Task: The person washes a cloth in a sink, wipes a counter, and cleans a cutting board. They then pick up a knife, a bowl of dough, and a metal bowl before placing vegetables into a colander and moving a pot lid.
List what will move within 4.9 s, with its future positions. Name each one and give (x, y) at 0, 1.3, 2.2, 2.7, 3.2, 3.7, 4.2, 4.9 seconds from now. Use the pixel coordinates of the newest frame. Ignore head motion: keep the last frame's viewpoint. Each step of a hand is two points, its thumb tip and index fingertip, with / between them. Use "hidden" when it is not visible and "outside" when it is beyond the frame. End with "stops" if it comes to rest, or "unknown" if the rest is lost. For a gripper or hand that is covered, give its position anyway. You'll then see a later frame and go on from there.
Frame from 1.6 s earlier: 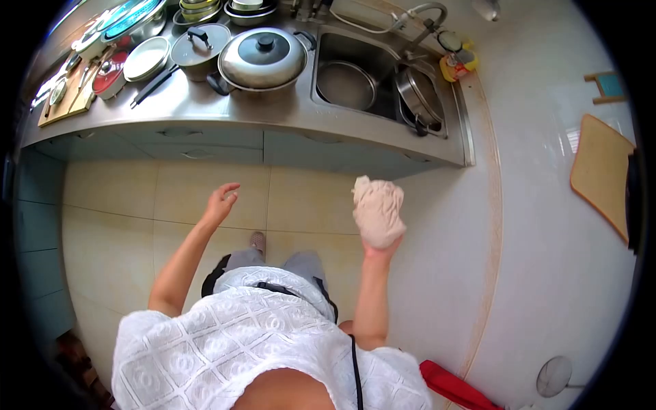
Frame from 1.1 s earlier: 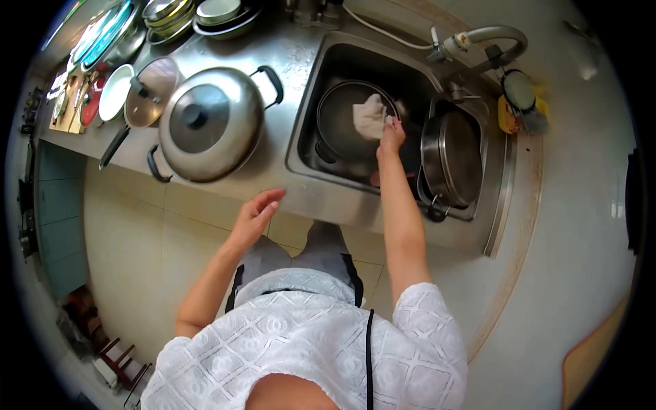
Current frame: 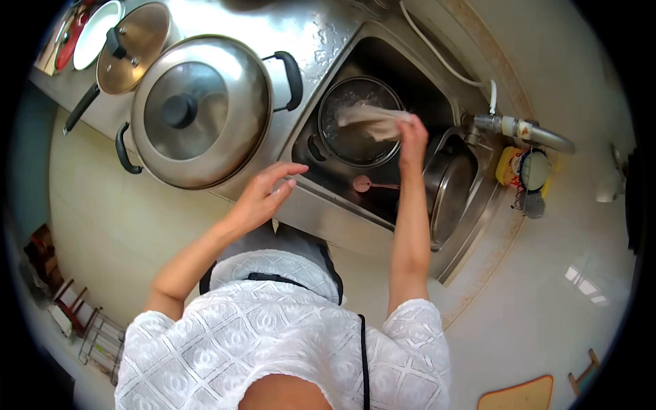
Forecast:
beige cloth: (377, 121) (351, 113) (398, 110) (361, 119) (354, 126) (426, 126) (354, 114) (360, 124)
left hand: (295, 179)/(303, 167) (319, 161)/(324, 152) (313, 174)/(319, 163) (311, 167)/(315, 157) (313, 171)/(319, 160) (323, 172)/(330, 161) (335, 134)/(335, 128) (334, 138)/(338, 135)
right hand: (398, 118)/(397, 116) (360, 131)/(359, 126) (425, 105)/(428, 100) (354, 126)/(352, 115) (368, 125)/(369, 126) (476, 124)/(476, 117) (361, 129)/(358, 121) (374, 135)/(375, 133)

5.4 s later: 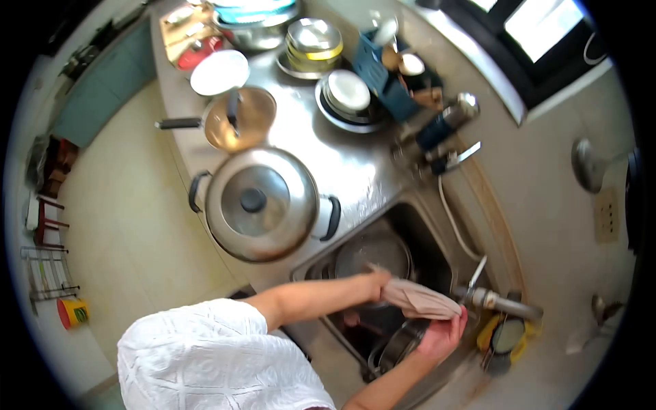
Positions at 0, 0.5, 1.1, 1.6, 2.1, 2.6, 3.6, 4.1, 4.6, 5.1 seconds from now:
beige cloth: (418, 299) (404, 293) (393, 287) (399, 316) (394, 302) (368, 260) (384, 273) (401, 291) (412, 307) (402, 294)
round steel wash basin: (371, 259) (371, 259) (371, 259) (371, 259) (371, 259) (371, 259) (389, 255) (391, 256) (389, 243) (388, 246)
left hand: (393, 266)/(397, 270) (406, 267)/(418, 282) (380, 301)/(386, 282) (405, 308)/(410, 317) (386, 323)/(393, 299) (354, 282)/(354, 259) (376, 297)/(377, 271) (393, 312)/(393, 290) (402, 330)/(404, 304) (394, 317)/(394, 291)
right hand: (451, 307)/(456, 295) (406, 279)/(404, 271) (397, 273)/(415, 268) (440, 316)/(427, 286) (397, 285)/(404, 288) (370, 293)/(362, 294) (365, 276)/(365, 280) (360, 276)/(351, 263) (349, 272)/(345, 270) (363, 275)/(360, 274)

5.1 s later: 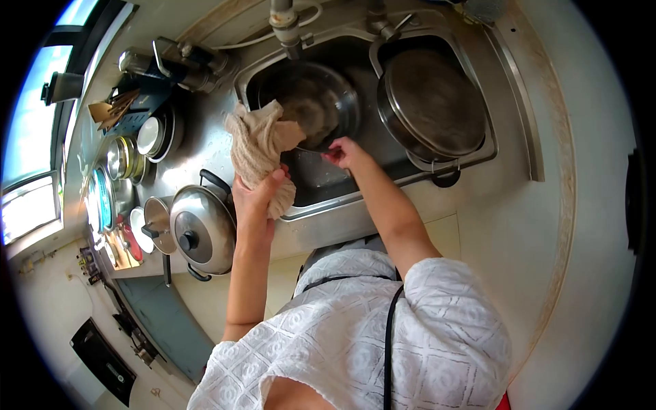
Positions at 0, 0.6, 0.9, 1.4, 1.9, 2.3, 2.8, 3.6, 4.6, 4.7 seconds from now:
beige cloth: (260, 149) (254, 156) (254, 153) (264, 155) (284, 158) (319, 169) (329, 152) (296, 168) (336, 206) (315, 255)
round steel wash basin: (310, 105) (329, 111) stops
metal faucet lever: (404, 22) (404, 22) (404, 22) (403, 22) hidden hidden hidden (424, 30) hidden hidden
left hand: (279, 168)/(268, 150) (271, 170)/(264, 157) (271, 165)/(264, 153) (273, 162)/(275, 153) (285, 161)/(297, 149) (326, 173)/(340, 164) (342, 166)/(320, 155) (312, 185)/(294, 179) (339, 232)/(323, 195) (303, 269)/(291, 227)
right hand: (331, 141)/(329, 144) (343, 140)/(341, 144) (345, 135)/(345, 141) (396, 12)/(401, 15) (331, 89)/(321, 82) (292, 130)/(292, 123) (315, 127)/(321, 125) (427, 3)/(420, 13) (322, 209)/(319, 172) (299, 250)/(292, 215)

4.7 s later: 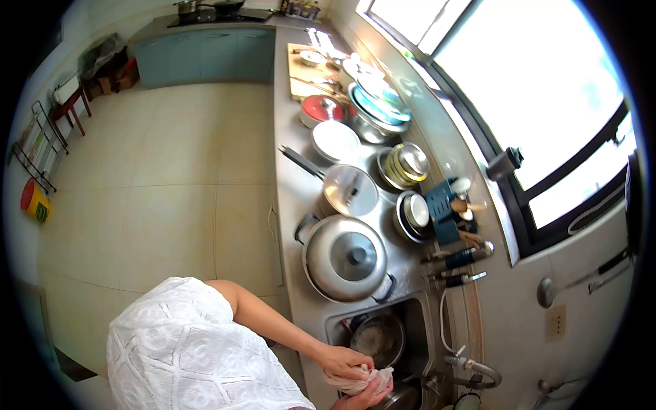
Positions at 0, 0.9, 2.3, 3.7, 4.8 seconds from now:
beige cloth: (361, 381) (214, 74) (273, 12) (282, 22) (295, 25)
left hand: (360, 379)/(371, 362) (208, 77)/(207, 76) (275, 1)/(277, 4) unknown
right hand: (370, 375)/(389, 370) (230, 63)/(229, 62) (285, 21)/(275, 22) (283, 20)/(285, 19) (294, 24)/(299, 24)

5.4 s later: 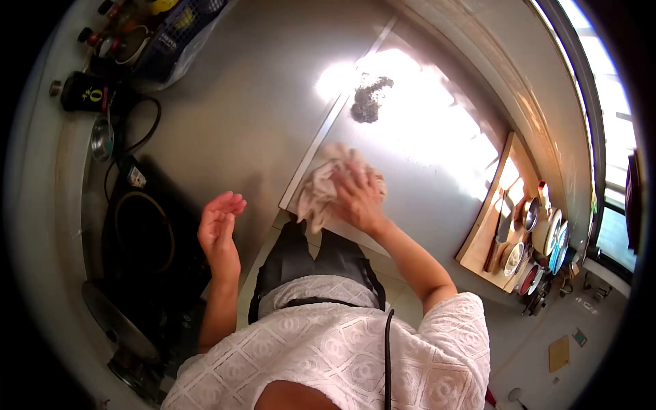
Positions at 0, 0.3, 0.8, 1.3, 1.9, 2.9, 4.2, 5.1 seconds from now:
beige cloth: (333, 184) (305, 149) (282, 139) (281, 134) (283, 137) (283, 137) (277, 134) (277, 136)
steel wool scrubber: (370, 98) (370, 98) (426, 112) (407, 149) (436, 139) (471, 200) (447, 188) (443, 166)
left hand: (231, 211)/(231, 191) (296, 160)/(295, 137) (290, 122)/(284, 104) (285, 107)/(277, 95) (286, 107)/(279, 95) (290, 108)/(283, 95) (287, 107)/(279, 94) (280, 106)/(273, 95)
right hand: (328, 205)/(327, 178) (300, 165)/(304, 141) (418, 106)/(418, 95) (400, 152)/(396, 142) (420, 152)/(421, 145) (462, 189)/(465, 187) (445, 188)/(449, 183) (430, 171)/(435, 159)

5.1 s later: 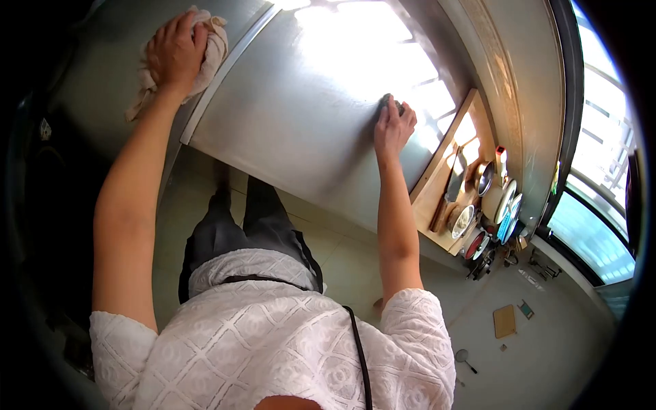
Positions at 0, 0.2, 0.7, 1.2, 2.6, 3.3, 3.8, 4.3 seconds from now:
steel wool scrubber: (393, 107) (354, 114) (367, 116) (372, 100) (407, 118) (412, 107) (417, 92) (427, 150)
right hand: (377, 110)/(384, 97) (361, 113)/(366, 98) (359, 116)/(361, 102) (363, 110)/(365, 94) (401, 114)/(402, 108) (401, 110)/(403, 105) (381, 80)/(384, 72) (417, 144)/(424, 138)

